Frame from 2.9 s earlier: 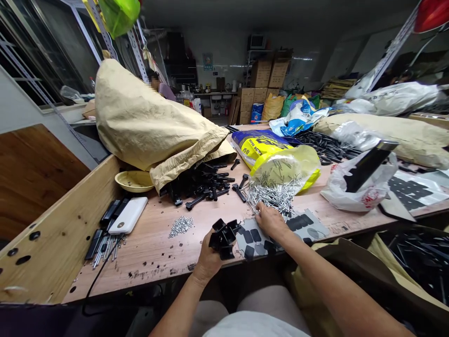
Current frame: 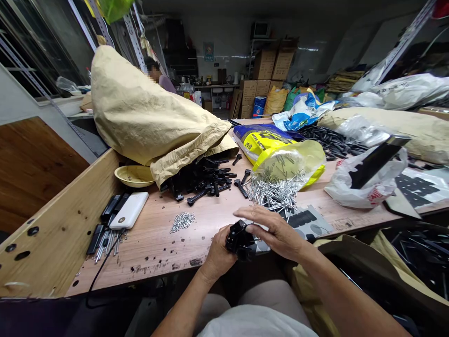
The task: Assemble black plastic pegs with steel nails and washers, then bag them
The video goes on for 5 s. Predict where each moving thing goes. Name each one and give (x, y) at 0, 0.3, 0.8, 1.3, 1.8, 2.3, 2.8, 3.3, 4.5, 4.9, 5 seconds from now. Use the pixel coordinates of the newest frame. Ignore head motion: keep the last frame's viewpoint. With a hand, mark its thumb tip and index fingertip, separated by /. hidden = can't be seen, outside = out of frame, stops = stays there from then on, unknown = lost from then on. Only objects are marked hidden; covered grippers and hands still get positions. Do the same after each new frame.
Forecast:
bunch of black plastic pegs: (241, 241) (228, 231) (229, 229) (229, 228) (233, 234) (225, 231) (220, 226) (236, 233) (233, 212) (230, 207) (236, 213)
long steel nail: hidden hidden (267, 211) (239, 227) hidden hidden hidden hidden hidden hidden hidden
left hand: (244, 248)/(242, 234) (240, 244)/(234, 226) (235, 238)/(232, 230) (234, 241)/(231, 234) (238, 244)/(237, 234) (236, 238)/(230, 228) (233, 234)/(227, 222) (234, 243)/(238, 228) unknown
right hand: (250, 223)/(238, 214) (268, 214)/(270, 214) (269, 212)/(266, 214) (250, 226)/(248, 228) (246, 234)/(234, 232) (261, 212)/(264, 211) (265, 214)/(262, 210) (250, 217)/(249, 216) (229, 233)/(236, 180) (248, 194)/(231, 185) (252, 194)/(233, 183)

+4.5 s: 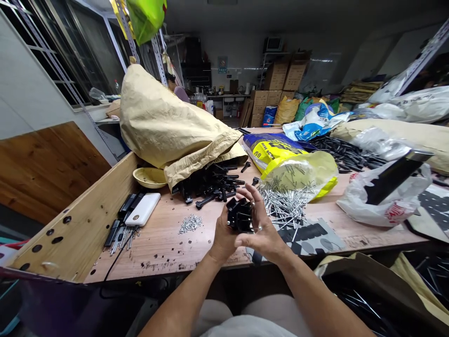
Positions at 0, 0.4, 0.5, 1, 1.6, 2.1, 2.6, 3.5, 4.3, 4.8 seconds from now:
bunch of black plastic pegs: (241, 214) (238, 211) (243, 217) (234, 211) (233, 221) (233, 228) (234, 237) hidden (233, 199) (247, 214)
right hand: (236, 234)/(245, 185) (256, 199)/(240, 189) (259, 199)/(242, 188) (264, 204)/(246, 191) (248, 213)/(242, 211) (249, 235)/(239, 227) (256, 236)/(248, 239) (256, 238)/(249, 225) (272, 234)/(266, 226) (276, 237)/(270, 230)

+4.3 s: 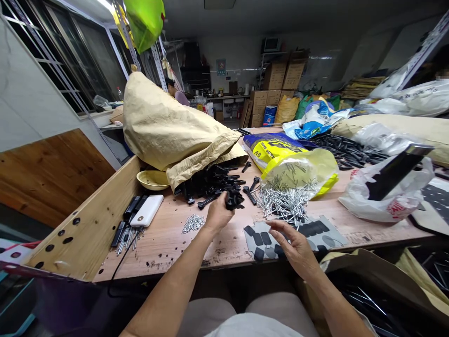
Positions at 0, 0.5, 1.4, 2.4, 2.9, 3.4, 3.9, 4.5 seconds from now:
bunch of black plastic pegs: (234, 198) (249, 213) (240, 213) stops
black plastic peg with steel nail: hidden hidden (225, 242) (235, 241) (239, 248) (240, 253) (245, 253) (243, 247)
left hand: (234, 209)/(235, 199) (253, 230)/(247, 205) (190, 237)/(194, 234) (228, 237)/(225, 237) (232, 240)/(228, 244) (236, 247)/(235, 247) (238, 243)/(235, 243) (238, 242)/(235, 238)
right hand: (272, 232)/(267, 224) (276, 235)/(271, 228) (227, 241)/(229, 241) (239, 244)/(235, 244) (240, 250)/(238, 251) (240, 252)/(244, 263) (244, 251)/(243, 257) (244, 248)/(243, 251)

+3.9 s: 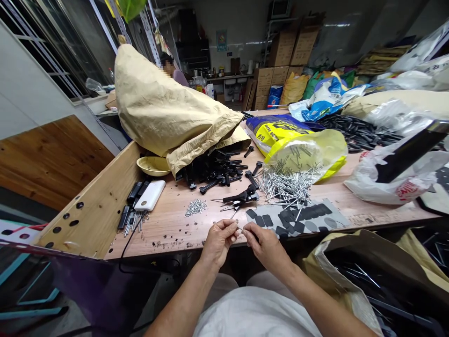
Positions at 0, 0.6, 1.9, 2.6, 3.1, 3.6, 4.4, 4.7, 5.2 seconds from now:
black plastic peg with steel nail: (246, 234) (244, 228) (244, 231) (246, 226) (323, 205) hidden hidden hidden hidden
left hand: (239, 225)/(236, 225) (239, 224)/(236, 220) (240, 224)/(236, 218) (237, 217)/(237, 216) (230, 220)/(228, 213) (229, 221)/(226, 216) (218, 217)/(215, 214) stops
right hand: (245, 232)/(244, 238) (245, 229)/(244, 232) (242, 227)/(244, 239) (244, 226)/(247, 238) (321, 208)/(323, 212) (287, 226)/(288, 230) (358, 247)/(359, 251) (298, 210)/(300, 212) (289, 200)/(286, 198)

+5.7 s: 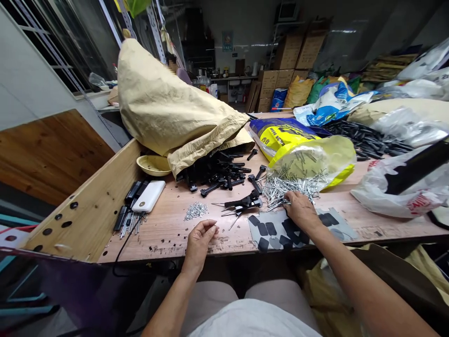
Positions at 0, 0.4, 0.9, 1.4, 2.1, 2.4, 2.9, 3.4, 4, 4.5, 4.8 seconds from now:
black plastic peg with steel nail: hidden hidden hidden (231, 227) (237, 238) (242, 241) (249, 239) (339, 216) hidden hidden hidden
left hand: (217, 228)/(216, 223) (191, 223)/(196, 218) (200, 219)/(203, 221) (214, 221)/(211, 222) (231, 232)/(227, 232) (234, 235)/(232, 233) (246, 231)/(243, 230) (231, 227)/(226, 218) (211, 228)/(209, 221) (199, 220)/(203, 218) (204, 217)/(205, 220)
right hand: (285, 202)/(284, 199) (226, 206)/(226, 204) (222, 198)/(221, 199) (230, 229)/(226, 228) (237, 240)/(237, 243) (238, 239)/(240, 249) (247, 239)/(248, 248) (330, 223)/(329, 226) (277, 248)/(279, 254) (327, 254)/(326, 250) (248, 222)/(247, 221)

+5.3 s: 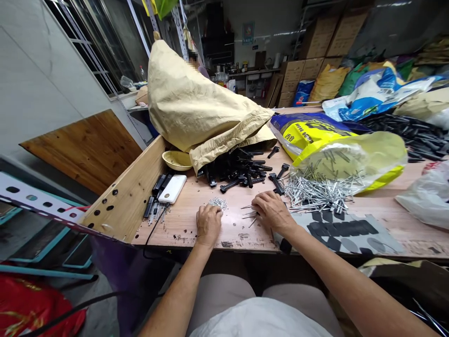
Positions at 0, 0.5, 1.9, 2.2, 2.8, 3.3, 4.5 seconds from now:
black plastic peg with steel nail: hidden hidden (256, 228) (256, 234) (260, 238) (262, 241) (264, 238)
left hand: (220, 213)/(223, 213) (233, 215)/(229, 215) (250, 227)/(244, 226) (253, 230)/(247, 229) (255, 232)/(252, 236) (257, 237)/(257, 239) (260, 234)/(260, 230)
right hand: (253, 207)/(252, 207) (253, 211)/(254, 215) (258, 232)/(255, 233) (258, 235)/(256, 239) (261, 239)/(260, 245) (264, 241)/(263, 249) (267, 239)/(265, 248)

